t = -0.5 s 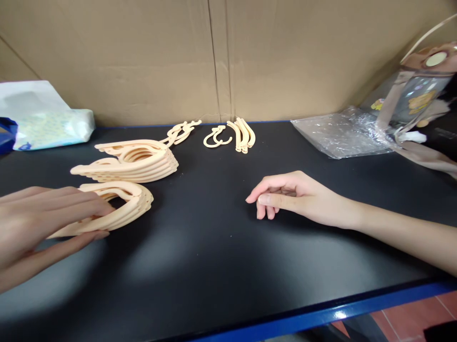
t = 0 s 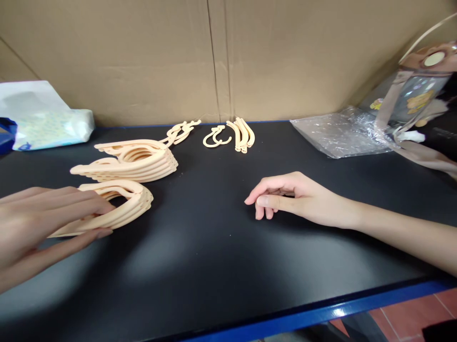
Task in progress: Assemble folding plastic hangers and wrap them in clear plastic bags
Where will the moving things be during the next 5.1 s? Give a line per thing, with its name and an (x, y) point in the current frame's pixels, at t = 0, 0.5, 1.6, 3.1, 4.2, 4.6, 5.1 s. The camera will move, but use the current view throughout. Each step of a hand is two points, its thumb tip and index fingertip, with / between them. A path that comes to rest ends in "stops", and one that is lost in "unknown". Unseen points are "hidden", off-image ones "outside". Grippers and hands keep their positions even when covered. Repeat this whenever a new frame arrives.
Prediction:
beige S-shaped hanger clip: (183, 134) (183, 134) (179, 136) (195, 121) (236, 189) (235, 201) (243, 207)
beige S-shaped hanger clip: (176, 129) (176, 129) (172, 130) (191, 113) (225, 165) (232, 173) (239, 193)
right hand: (258, 201)/(248, 208) (255, 199)/(247, 206) (194, 129)/(178, 126) (211, 110)/(206, 112) (227, 168)/(234, 164) (236, 174)/(232, 183) (222, 152)/(222, 150)

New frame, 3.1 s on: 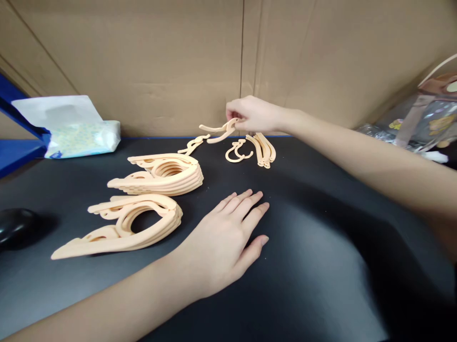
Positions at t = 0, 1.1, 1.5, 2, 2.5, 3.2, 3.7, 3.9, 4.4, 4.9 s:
beige S-shaped hanger clip: (223, 135) (272, 207) (275, 221) (280, 227) (282, 229) (286, 236) (287, 235) (288, 237) (303, 272) (303, 272)
beige S-shaped hanger clip: (220, 127) (256, 180) (265, 189) (277, 212) (280, 219) (285, 223) (285, 223) (286, 224) (301, 259) (301, 259)
beige plastic hanger hook: (241, 150) (241, 150) (241, 150) (243, 151) (249, 185) (274, 209) (274, 209) (275, 211) (283, 244) (283, 244)
curved beige hanger arm: (268, 149) (268, 149) (268, 149) hidden hidden (269, 148) (275, 147) (291, 152) (283, 207) (279, 211)
curved beige hanger arm: (272, 148) (272, 148) (272, 148) hidden hidden (273, 148) (279, 147) (294, 151) (290, 203) (271, 201)
left hand: (264, 237)/(268, 208) (258, 223)/(262, 215) (264, 227)/(269, 213) (267, 235)/(271, 231) (265, 231)/(273, 220) (265, 238)/(280, 237) (266, 237)/(281, 236) (266, 241)/(283, 238) (273, 240)/(290, 225) (258, 216)/(257, 214)
right hand: (238, 125)/(232, 127) (257, 183)/(261, 178) (268, 190)/(262, 198) (248, 166)/(246, 163) (257, 183)/(255, 193) (265, 144)/(266, 139) (277, 146)/(273, 140) (291, 152)/(290, 151) (280, 209)/(277, 203) (290, 208)/(279, 203)

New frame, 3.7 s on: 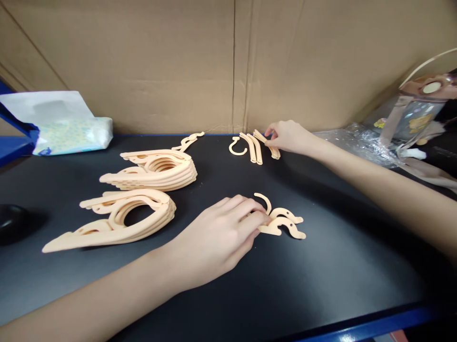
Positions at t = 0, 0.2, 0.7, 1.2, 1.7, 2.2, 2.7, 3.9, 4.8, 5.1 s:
beige S-shaped hanger clip: (276, 226) (276, 228) (291, 259) stops
beige S-shaped hanger clip: (274, 215) (275, 215) (289, 246) stops
beige plastic hanger hook: (264, 202) (265, 204) (272, 235) (272, 235) (272, 235) (272, 235) (274, 233) (267, 212) (274, 201) (275, 200)
curved beige hanger arm: (267, 144) (282, 149) (273, 198) (272, 202) (262, 208) (265, 206) (254, 208) (257, 214) (268, 219) (266, 225)
curved beige hanger arm: (271, 144) (286, 149) (279, 195) (262, 194) (268, 187) stops
left hand: (256, 228)/(270, 227) (255, 231)/(272, 229) (262, 230)/(277, 215) (248, 208)/(248, 207) (241, 205)/(233, 212) (253, 214)/(258, 213) (243, 210)/(245, 208) (238, 215)/(252, 218) (266, 229)/(261, 226) (266, 231)/(255, 238)
right hand: (269, 144)/(265, 138) (283, 149)/(281, 148) (270, 202)/(268, 197) (279, 201)/(269, 197) (282, 192)/(271, 189) (288, 211)/(283, 209) (284, 220)/(275, 222) (278, 214)/(275, 219) (284, 211)/(268, 215) (284, 217)/(274, 225)

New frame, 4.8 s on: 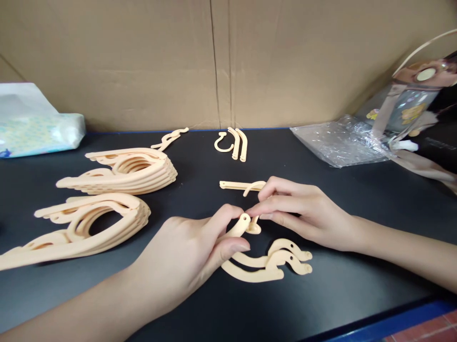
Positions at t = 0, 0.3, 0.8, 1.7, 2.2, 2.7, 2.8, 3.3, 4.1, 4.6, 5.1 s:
beige plastic hanger hook: (255, 203) (255, 203) (257, 201) (261, 199) (271, 197) (267, 199) (269, 200) (277, 198) (260, 217) (262, 210) (268, 201)
curved beige hanger arm: (234, 231) (233, 237) (235, 233) (210, 229) (212, 235) (213, 236) (214, 236) (212, 234) (209, 183) (201, 218) (207, 232)
left hand: (243, 237)/(240, 231) (245, 238)/(233, 247) (246, 235)/(235, 242) (239, 234)/(230, 249) (242, 241)/(231, 258) (247, 247)/(239, 263) (248, 246)/(239, 262) (244, 245)/(238, 259) (214, 180)/(204, 196) (232, 213)/(226, 224) (242, 235)/(239, 241)
right hand: (265, 215)/(248, 219) (265, 222)/(253, 231) (256, 250)/(253, 239) (260, 233)/(246, 223) (260, 240)/(250, 236) (258, 241)/(260, 236) (259, 242)/(262, 241) (263, 245)/(267, 247) (249, 291)/(272, 274) (254, 242)/(269, 249) (256, 233)/(270, 242)

